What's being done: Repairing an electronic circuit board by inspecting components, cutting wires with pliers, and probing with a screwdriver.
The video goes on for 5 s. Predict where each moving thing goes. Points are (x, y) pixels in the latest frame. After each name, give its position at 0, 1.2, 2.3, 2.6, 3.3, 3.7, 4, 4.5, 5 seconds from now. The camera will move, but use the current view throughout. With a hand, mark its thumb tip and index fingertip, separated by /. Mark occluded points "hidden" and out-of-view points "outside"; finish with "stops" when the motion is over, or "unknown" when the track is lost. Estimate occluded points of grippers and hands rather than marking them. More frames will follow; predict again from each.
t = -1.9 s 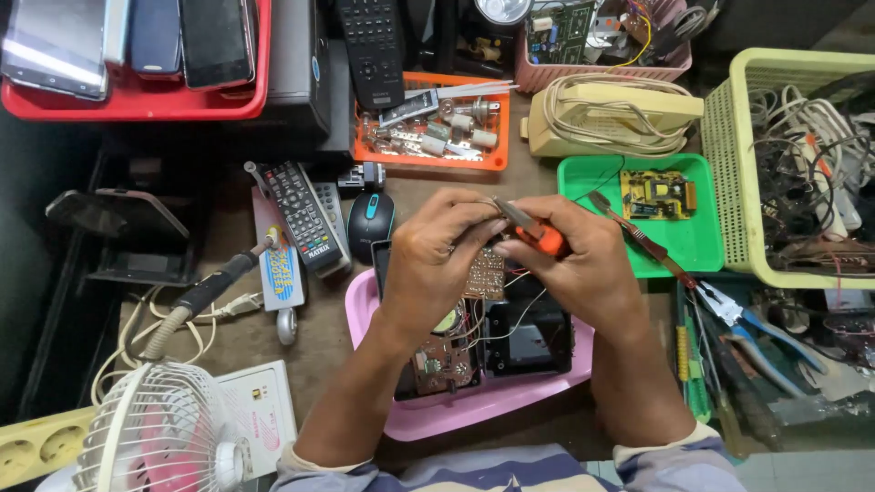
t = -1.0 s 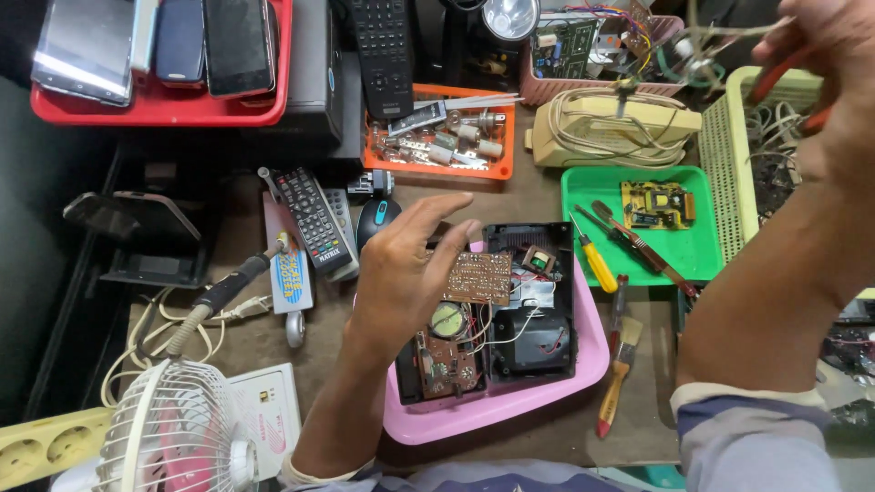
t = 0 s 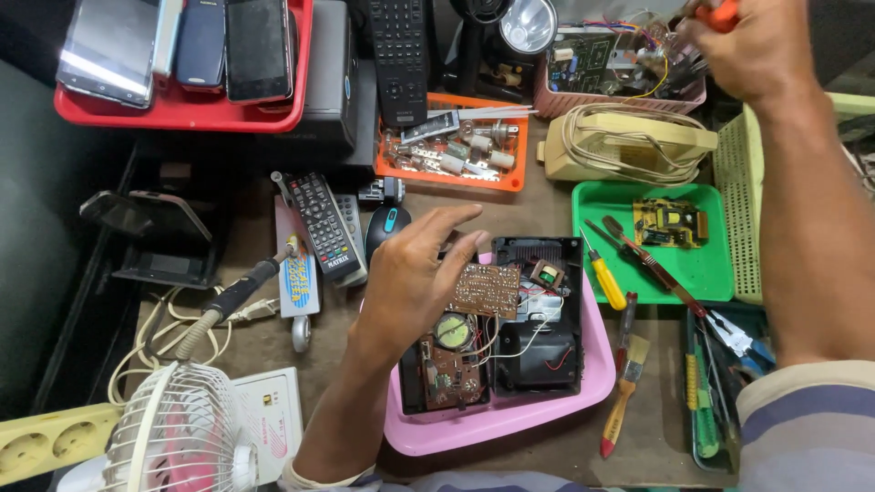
orange-handled pliers: (718, 15) (656, 22) (651, 37) (711, 10) (721, 23) (706, 40) (714, 17) (659, 29) (675, 12)
right hand: (679, 36)/(704, 43) (658, 58)/(664, 33) (638, 84)/(657, 43) (677, 57)/(712, 33) (715, 51)/(736, 19) (692, 70)/(716, 48) (695, 56)/(719, 36) (646, 69)/(670, 41) (658, 49)/(682, 23)

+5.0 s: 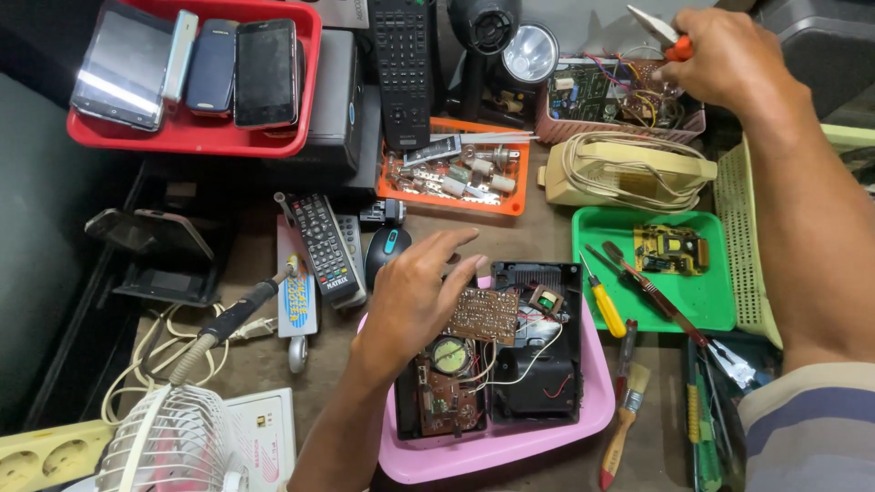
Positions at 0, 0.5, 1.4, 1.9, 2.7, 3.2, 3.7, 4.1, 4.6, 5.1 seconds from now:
orange-handled pliers: (674, 44) (668, 82) (697, 84) (709, 260) outside outside outside outside outside outside
green and brown ARIA circuit board: (483, 316) (483, 316) (483, 316) (483, 316) (483, 316) (481, 316) (474, 313) (474, 326) (511, 357) (539, 368)
left hand: (482, 263)/(475, 234) (482, 264)/(476, 235) (476, 258)/(471, 234) (435, 264)/(414, 303) (423, 347)/(416, 313) (462, 342)/(469, 284) (472, 339)/(460, 287) (477, 349)/(450, 292) (501, 370)/(493, 327) (523, 393)/(533, 349)
right hand: (658, 79)/(681, 54) (651, 120)/(671, 83) (687, 111)/(708, 96) (676, 212)/(674, 198) (665, 393)/(686, 368) (660, 393)/(684, 362) (650, 393)/(677, 360) (653, 401)/(667, 370) (658, 408)/(670, 380) (582, 384)/(582, 356)

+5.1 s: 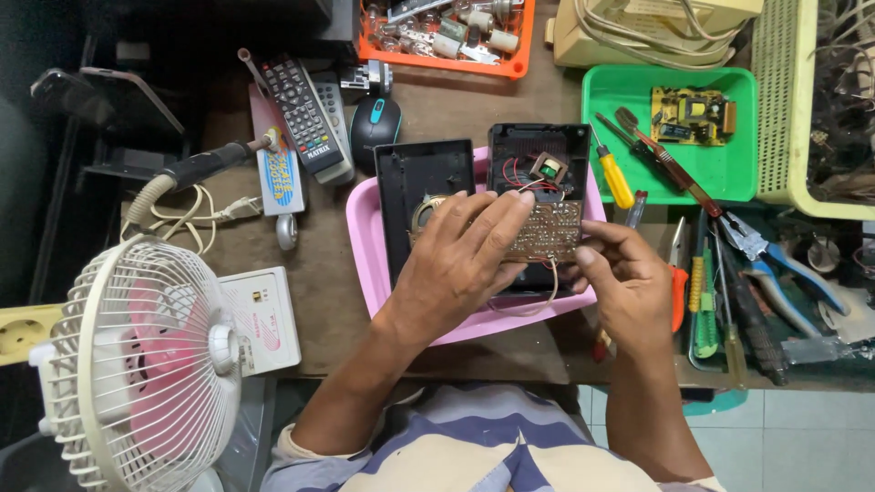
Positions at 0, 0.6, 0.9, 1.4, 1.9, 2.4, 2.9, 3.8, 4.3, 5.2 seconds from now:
orange-handled pliers: (677, 276) (677, 276) (677, 276) (677, 276) (677, 276) (677, 276) (677, 276) (677, 276) (677, 276) (661, 265)
green and brown ARIA circuit board: (539, 230) (511, 234) (438, 198) (444, 201) (444, 205) (451, 207) (447, 208) (441, 207) (442, 208) (451, 216)
red and clear tester screwdriver: (636, 210) (636, 210) (636, 210) (656, 215) (659, 177) (645, 152) (613, 156) stops
wooden paintbrush with red tip: (602, 344) (602, 344) (602, 344) (602, 344) (602, 344) (602, 344) (602, 344) (614, 302) (696, 204) (676, 51)
dark red toothbrush: (666, 160) (666, 160) (666, 160) (666, 160) (666, 160) (650, 140) (638, 130) (641, 149) stops
left hand: (521, 257)/(531, 198) (473, 242)/(480, 202) (413, 214)/(416, 192) (414, 215)/(422, 192) (415, 216)/(420, 189) (423, 219)/(432, 195) (419, 219)/(428, 194) (414, 217)/(421, 192) (414, 221)/(423, 196) (419, 226)/(425, 195)
right hand: (584, 250)/(586, 224) (570, 250)/(572, 225) (661, 263)/(660, 251) (644, 231)/(693, 184) (649, 178)/(668, 169) (665, 174)/(686, 157) (640, 155)/(654, 148) (618, 283)/(641, 278) (678, 226)/(698, 206) (642, 281)/(661, 256)

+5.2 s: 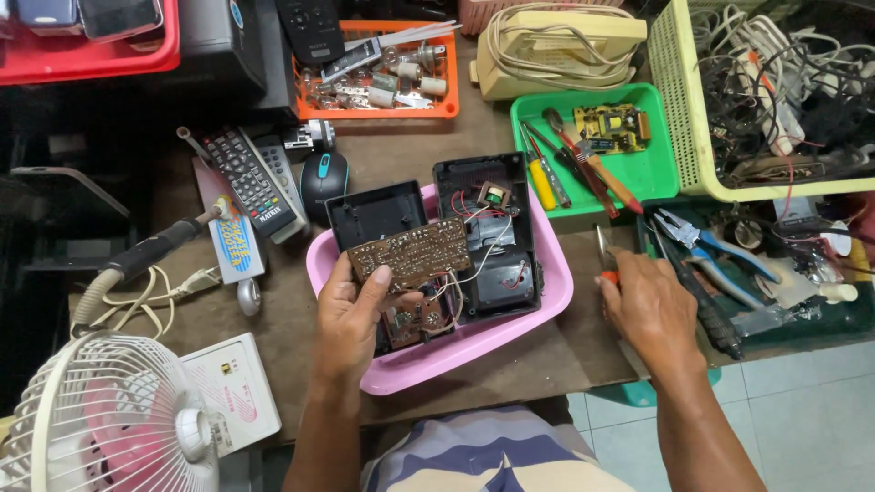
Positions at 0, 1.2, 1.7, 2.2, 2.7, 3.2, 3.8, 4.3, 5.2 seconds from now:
orange-handled pliers: (608, 271) (704, 270) (710, 276) stops
green and brown ARIA circuit board: (410, 256) (408, 238) (439, 153) (457, 147) (417, 132) (421, 135) (419, 132) (430, 131) (437, 135)
red and clear tester screwdriver: (551, 178) (551, 178) (551, 178) (551, 178) (551, 178) (548, 164) (674, 122) (499, 207) (494, 174)
left hand: (381, 269)/(383, 239) (380, 253)/(385, 229) (399, 172)/(405, 131) (409, 152)/(425, 115) (379, 143)/(390, 103) (385, 143)/(397, 106) (377, 143)/(390, 106) (370, 130)/(396, 102) (379, 132)/(399, 102)
right hand: (601, 284)/(614, 258) (689, 271)/(698, 246) (540, 177)/(545, 143) (524, 153)/(527, 111) (582, 178)/(583, 178) (557, 189)/(567, 183) (718, 158)/(732, 140) (492, 241)/(499, 205) (500, 214)/(503, 181)

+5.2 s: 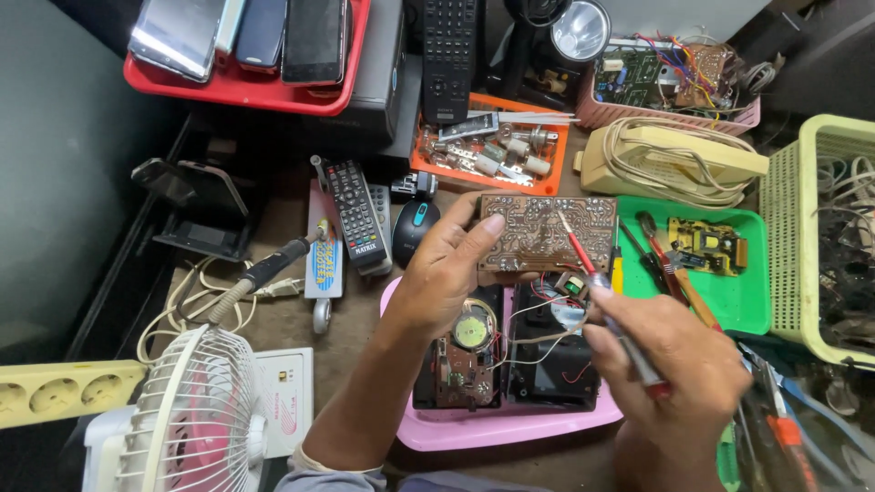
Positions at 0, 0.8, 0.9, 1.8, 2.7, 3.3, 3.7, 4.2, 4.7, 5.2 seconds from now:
green and brown ARIA circuit board: (547, 234) (579, 230) (580, 227) (560, 238) (546, 239) (539, 238) (549, 245) stops
red and clear tester screwdriver: (608, 301) (693, 275) (701, 264) (683, 254) (667, 263) (659, 276) (596, 296) (590, 290) (592, 287) (653, 293)
left hand: (496, 220)/(518, 194) (491, 225)/(532, 222) (503, 231)/(533, 221) (513, 231)/(527, 232) (520, 236)/(533, 210) (518, 231)/(528, 200) (530, 236)/(538, 203) (536, 246)/(544, 224) (535, 247)/(542, 227) (530, 242)/(538, 218)
right hand: (597, 331)/(607, 300) (643, 261)/(643, 250) (652, 256)/(650, 249) (632, 258)/(631, 205) (605, 263)/(616, 205) (613, 247)/(634, 221) (566, 265)/(581, 232) (562, 255)/(573, 236) (564, 251)/(574, 237) (609, 256)/(622, 237)

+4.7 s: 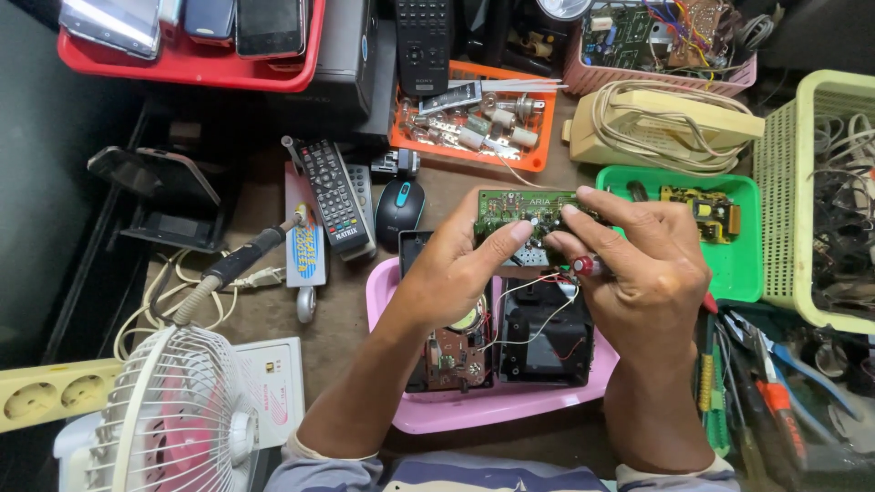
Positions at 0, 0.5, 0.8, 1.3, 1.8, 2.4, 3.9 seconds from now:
green and brown ARIA circuit board: (539, 225) (538, 225) (540, 228) (540, 233) (552, 239) (550, 240) (541, 240)
red and clear tester screwdriver: (584, 265) (648, 269) (708, 278) (676, 269) (684, 268) (675, 263) (659, 264)
left hand: (522, 225)/(530, 203) (517, 220)/(526, 194) (519, 224)/(528, 198) (521, 224)/(530, 188) (520, 213)/(542, 206) (502, 197)/(540, 205) (495, 195)/(539, 202)
right hand: (554, 228)/(563, 212) (602, 231)/(615, 211) (660, 221)/(673, 201) (629, 236)/(633, 206) (638, 237)/(636, 213) (631, 244)/(631, 215) (620, 250)/(624, 211)

